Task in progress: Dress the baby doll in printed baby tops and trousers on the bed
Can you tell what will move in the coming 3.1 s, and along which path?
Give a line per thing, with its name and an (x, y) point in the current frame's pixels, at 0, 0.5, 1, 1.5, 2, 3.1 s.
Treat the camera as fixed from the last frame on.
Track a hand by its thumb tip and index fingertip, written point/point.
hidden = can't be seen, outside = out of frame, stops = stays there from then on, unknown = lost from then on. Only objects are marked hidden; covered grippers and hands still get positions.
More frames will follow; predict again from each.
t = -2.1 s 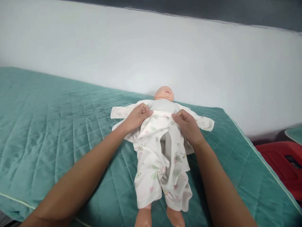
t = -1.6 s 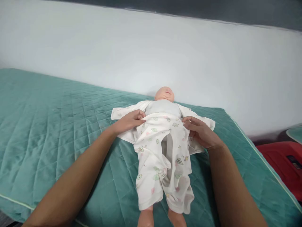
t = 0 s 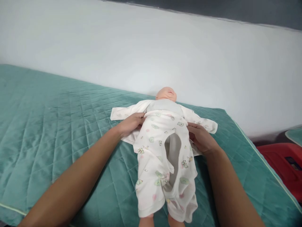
left hand: (151, 120)/(149, 123) (149, 124)/(150, 125) (144, 129)/(150, 128) (146, 129)/(146, 125) (146, 129)/(149, 127) (149, 126)/(152, 122)
right hand: (182, 127)/(182, 129) (179, 127)/(180, 130) (182, 137)/(182, 130) (180, 137)/(180, 131) (182, 135)/(183, 132) (182, 133)/(180, 130)

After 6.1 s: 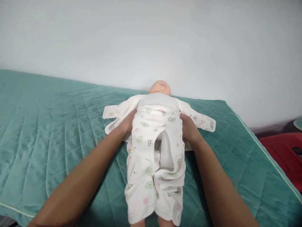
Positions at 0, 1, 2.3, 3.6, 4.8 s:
printed baby trousers: (155, 161) (153, 164) (156, 161) (156, 157) (157, 152)
left hand: (146, 111)/(149, 117) (147, 113)/(145, 112) (150, 106)/(145, 108) (146, 100)/(141, 106) (144, 106)/(149, 100)
right hand: (169, 122)/(167, 120) (170, 113)/(171, 114) (166, 104)/(170, 111) (167, 105)/(167, 109) (169, 105)/(163, 99)

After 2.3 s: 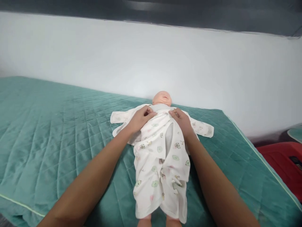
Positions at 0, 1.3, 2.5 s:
printed baby trousers: (160, 164) (160, 160) (160, 156)
left hand: (156, 113)/(150, 114) (151, 107)/(147, 112) (149, 113)/(153, 108)
right hand: (169, 111)/(172, 117) (170, 112)/(170, 116) (172, 112)/(166, 107)

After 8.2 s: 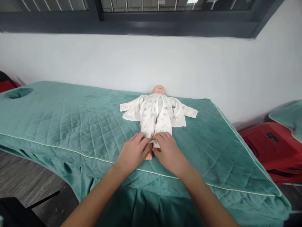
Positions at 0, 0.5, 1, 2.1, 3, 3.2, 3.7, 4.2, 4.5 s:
printed baby trousers: (156, 121) (158, 126) (157, 122) (157, 126) stops
left hand: (150, 144)/(150, 144) (142, 156)/(147, 153) (158, 147)/(159, 146) (149, 123)/(153, 116) (141, 129)/(148, 130) (133, 119)/(135, 116) (129, 111)/(128, 113) (161, 112)/(160, 115) (147, 100)/(151, 102)
right hand: (156, 145)/(152, 143) (159, 155)/(153, 157) (169, 151)/(166, 149) (168, 126)/(164, 123) (175, 131)/(172, 135) (182, 125)/(178, 123) (178, 116)/(181, 118) (171, 108)/(175, 109) (173, 98)/(171, 105)

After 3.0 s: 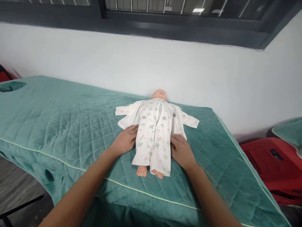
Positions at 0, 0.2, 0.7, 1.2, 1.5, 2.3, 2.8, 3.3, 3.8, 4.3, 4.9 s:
left hand: (136, 137)/(143, 139) (128, 125)/(131, 121) (125, 116)/(123, 118) (158, 122)/(158, 124) (145, 107)/(148, 108) (157, 100)/(158, 101) (159, 95)/(158, 96) (160, 98)/(160, 99) (159, 97)/(161, 98) (156, 100)/(159, 99) (156, 99)/(159, 100)
right hand: (173, 143)/(169, 147) (181, 136)/(177, 134) (178, 125)/(180, 128) (170, 118)/(174, 119) (173, 106)/(171, 113) (159, 101)/(163, 103) (162, 99)/(162, 103) (161, 97)/(159, 98) (158, 102)/(159, 101) (158, 104)/(158, 99) (159, 103)/(161, 101)

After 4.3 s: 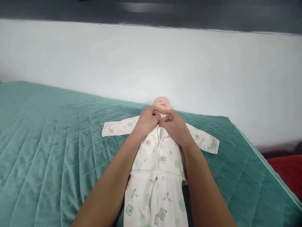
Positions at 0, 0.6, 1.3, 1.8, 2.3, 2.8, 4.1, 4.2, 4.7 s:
left hand: (158, 115)/(162, 112) (157, 115)/(161, 116) (159, 124)/(158, 126) (162, 124)/(164, 125) (163, 123)/(164, 121) (157, 121)/(159, 117) (162, 118)/(162, 116) (162, 117)/(161, 116) (161, 116)/(161, 116)
right hand: (161, 122)/(161, 114) (162, 123)/(166, 118) (166, 125)/(167, 127) (166, 126)/(164, 123) (160, 132)/(161, 124) (165, 126)/(165, 122) (161, 124)/(160, 115) stops

